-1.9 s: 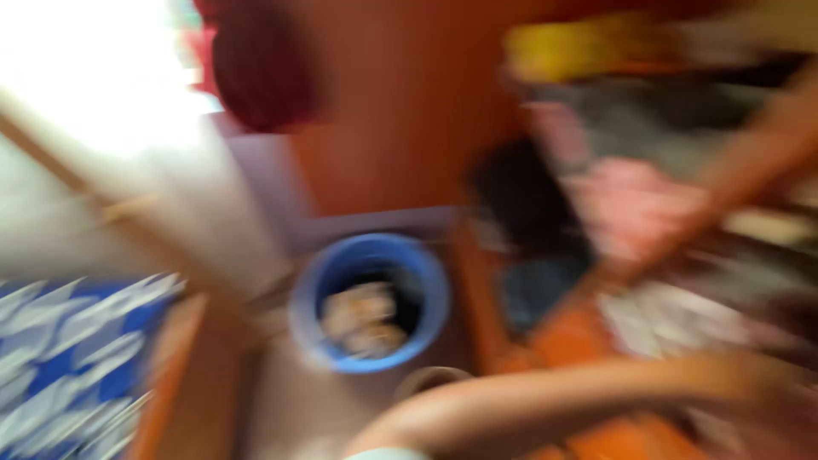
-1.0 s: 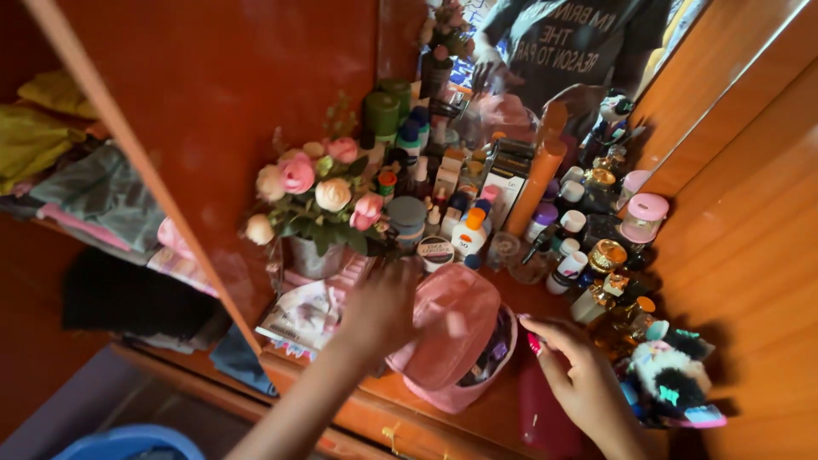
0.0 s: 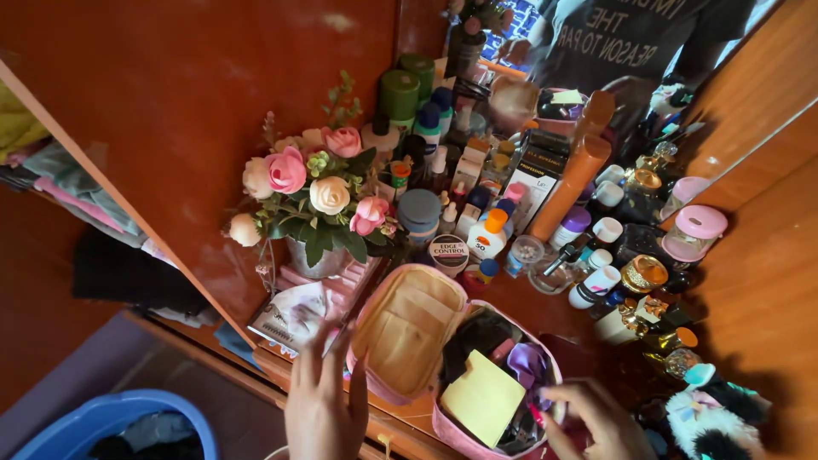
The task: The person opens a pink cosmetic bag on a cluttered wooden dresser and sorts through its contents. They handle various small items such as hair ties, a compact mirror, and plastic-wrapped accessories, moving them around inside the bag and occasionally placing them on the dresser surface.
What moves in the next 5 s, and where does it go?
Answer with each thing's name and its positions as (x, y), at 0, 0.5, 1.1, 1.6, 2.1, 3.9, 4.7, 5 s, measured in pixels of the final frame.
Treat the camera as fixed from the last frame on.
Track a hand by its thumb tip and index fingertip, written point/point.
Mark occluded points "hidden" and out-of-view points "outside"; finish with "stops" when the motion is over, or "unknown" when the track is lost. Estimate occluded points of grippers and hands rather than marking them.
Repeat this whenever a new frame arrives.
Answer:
yellow sticky notes: (483, 397) (478, 394) (494, 370) (434, 336) (469, 391) hidden hidden hidden
left hand: (363, 361)/(348, 328) (434, 408)/(435, 378) (455, 352)/(470, 356) (423, 341)/(421, 343) (471, 389)/(474, 378) outside (430, 360)/(428, 354) (394, 351)/(394, 339)
right hand: (546, 427)/(544, 399) (515, 412)/(498, 389) (540, 405)/(529, 386) (571, 385)/(549, 365) (524, 386)/(526, 383) (566, 372)/(565, 346) (555, 384)/(549, 353) (533, 386)/(545, 351)

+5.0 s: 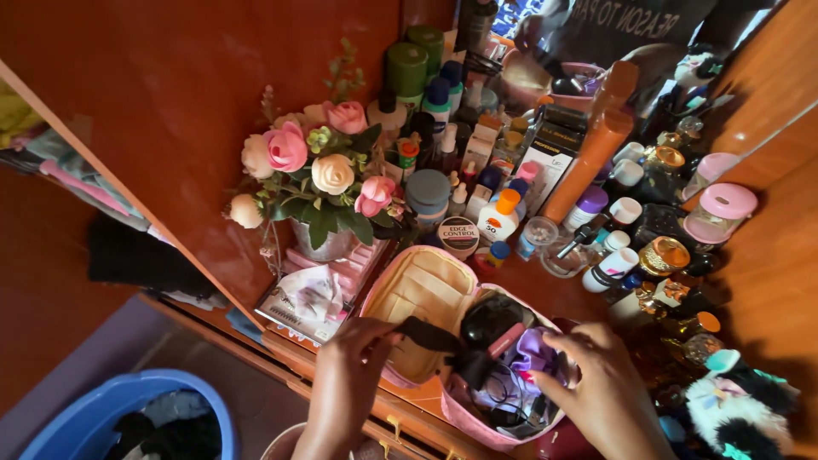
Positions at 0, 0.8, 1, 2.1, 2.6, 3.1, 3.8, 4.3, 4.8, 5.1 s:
black ribbon hair bow: (450, 350) (405, 315) (405, 323) outside hidden hidden hidden hidden hidden hidden
purple satin scrunchie: (533, 358) (529, 330) (546, 330) (529, 286) stops
slim pink cosmetic stick: (505, 341) (422, 314) (431, 312) (421, 312) stops
black wired computer mouse: (491, 319) (491, 319) (491, 319) (491, 319) (491, 319) (491, 319) (475, 319) (656, 269) (744, 207) outside
left hand: (396, 341)/(397, 329) (342, 297)/(353, 296) (339, 299)/(351, 296) (254, 447)/(259, 453) (281, 446)/(302, 449) (363, 348)/(370, 347) (416, 344)/(419, 332) (432, 355)/(432, 340) (507, 393)/(505, 335) (539, 396)/(526, 322)
right hand: (539, 378)/(552, 343) (576, 352)/(573, 329) (584, 344)/(588, 328) (522, 333)/(521, 302) (527, 353)/(521, 321) (470, 359)/(472, 350) (480, 345)/(478, 287) (658, 300)/(668, 284) (741, 253)/(761, 185) outside

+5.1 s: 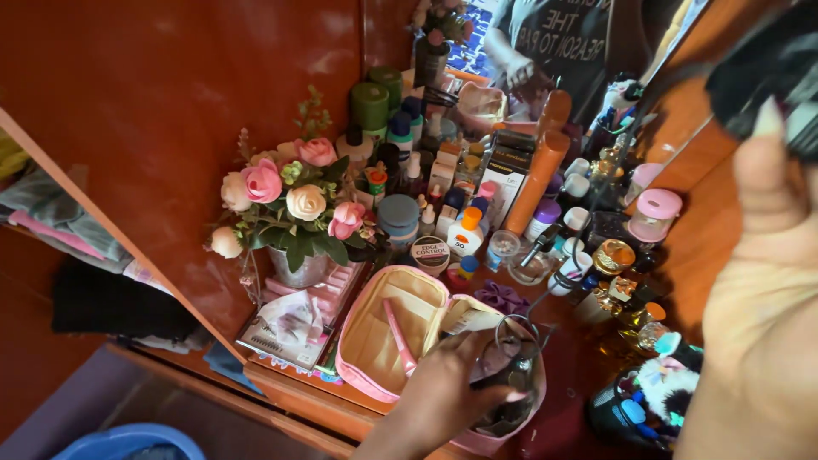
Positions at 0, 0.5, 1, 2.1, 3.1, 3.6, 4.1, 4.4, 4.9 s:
black wired computer mouse: (773, 79) (609, 188) (525, 243) hidden (531, 299) stops
small white and blue box: (473, 321) (473, 321) (473, 321) (473, 321) (497, 328) (459, 327) (498, 334) (516, 313) (499, 321)
lavender plastic packet: (474, 384) (474, 384) (474, 384) (474, 384) (474, 384) (474, 384) (474, 384) (474, 384) (435, 384)
left hand: (512, 398)/(495, 331) (523, 253)/(544, 262) (441, 177)/(469, 185) (539, 313)/(555, 299) (480, 343)/(500, 310) (434, 344)/(449, 320) (475, 353)/(468, 321) (374, 346)/(366, 309) (387, 380)/(384, 364)
right hand: outside outside (528, 264)/(546, 211) (508, 407)/(499, 396) (522, 376)/(518, 343) (481, 368)/(479, 349) (513, 362)/(501, 310) (521, 317)/(525, 288) (472, 430)/(460, 381)

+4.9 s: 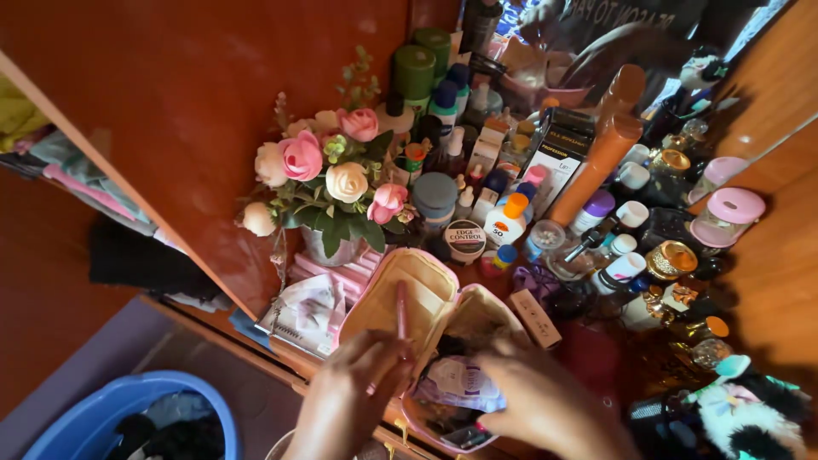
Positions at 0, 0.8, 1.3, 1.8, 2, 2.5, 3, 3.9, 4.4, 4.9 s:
lavender plastic packet: (460, 382) (592, 260) (540, 300) (541, 310) stops
clear packet with teal accessory: hidden (491, 360) (491, 360) (490, 348) (476, 344) (562, 303) (583, 318) stops
clear packet of colorful accessories: hidden (454, 390) hidden hidden hidden (405, 335) (476, 321) (474, 333) (559, 373) (546, 386)
small black fabric piece: hidden (453, 346) (453, 346) (455, 363) (435, 350) (426, 339) (477, 343) (441, 296) hidden hidden
left hand: (408, 371)/(407, 354) (423, 376)/(425, 350) (469, 398)/(468, 357) (433, 360)/(459, 330) (417, 341)/(423, 328) (391, 328)/(403, 313) (455, 325)/(470, 306) (426, 299)/(458, 296) unknown
right hand: (491, 426)/(482, 374) (640, 306)/(632, 264) (565, 337)/(564, 295) (501, 379)/(495, 357) (507, 363)/(504, 348) (570, 342)/(584, 320) (485, 379)/(495, 301) (503, 335)/(484, 307) (570, 390)/(581, 374) (562, 365)/(562, 337)

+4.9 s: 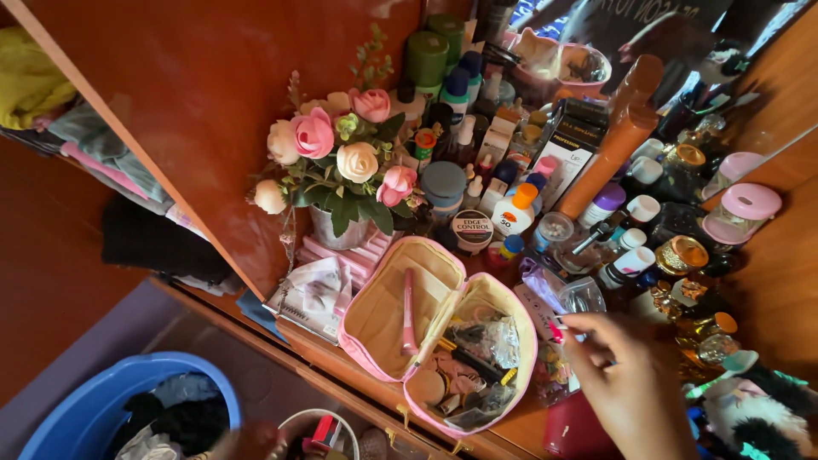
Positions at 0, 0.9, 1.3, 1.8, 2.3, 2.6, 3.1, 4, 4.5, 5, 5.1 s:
small clear jewelry packet: (492, 340) (529, 300) (565, 364) (565, 364) hidden hidden hidden hidden hidden hidden hidden
small bottle with gold cap: hidden (451, 319) (452, 323) (453, 329) (455, 334) (399, 326) (375, 353) (401, 348) (412, 343) (423, 338) (418, 339)
clear zip bag with dark accessories: hidden hidden hidden hidden (522, 353) (525, 402) (507, 372) (502, 348) (499, 333) (503, 347) (503, 347)
left hand: (265, 415)/(280, 428) (410, 328)/(409, 313) (401, 333)/(399, 313) (400, 337)/(399, 319) (449, 297)/(480, 311) (399, 289)/(421, 311) (376, 314)/(395, 328) (439, 346)/(436, 351) (440, 332)/(446, 339) (464, 327)/(466, 348) (465, 328)/(468, 350)
right hand: (565, 349)/(566, 321) (530, 320)/(539, 302) (469, 327)/(469, 295) (458, 322)/(461, 309) (492, 314)/(482, 289) (491, 370)/(473, 364) (484, 350)/(481, 343) (477, 332)/(478, 313) (525, 340)/(515, 323) (534, 354)/(522, 339) (536, 356)/(523, 342)

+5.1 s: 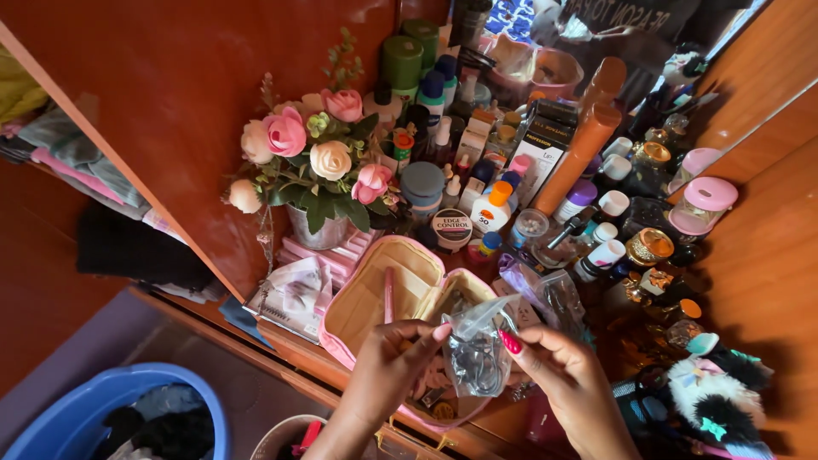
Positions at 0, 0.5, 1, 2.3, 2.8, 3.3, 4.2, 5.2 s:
small bottle with gold cap: (399, 345) (378, 351) (358, 357) (423, 352) (418, 358) (390, 344) hidden hidden
clear zip bag with dark accessories: (478, 349) (533, 366) hidden (521, 387) stops
small clear packet with dark clip: hidden (458, 318) (467, 326) (506, 340) (515, 341) (562, 324) hidden hidden
black and gold cosmetic tube: (455, 357) (455, 357) (455, 357) (455, 357) (455, 357) (455, 357) hidden (391, 379)
left hand: (445, 332)/(449, 354) (387, 316)/(396, 312) (392, 348)/(396, 342) (469, 360)/(479, 356) (465, 366)/(476, 362) (436, 337)/(442, 333) (354, 378)/(353, 394) (379, 429)/(378, 399)
right hand: (516, 357)/(504, 344) (555, 366)/(560, 359) (472, 348)/(466, 309) (550, 345)/(540, 324) (569, 339)/(555, 321) (585, 335)/(585, 311) (456, 348)/(455, 329) (457, 355)/(443, 312)

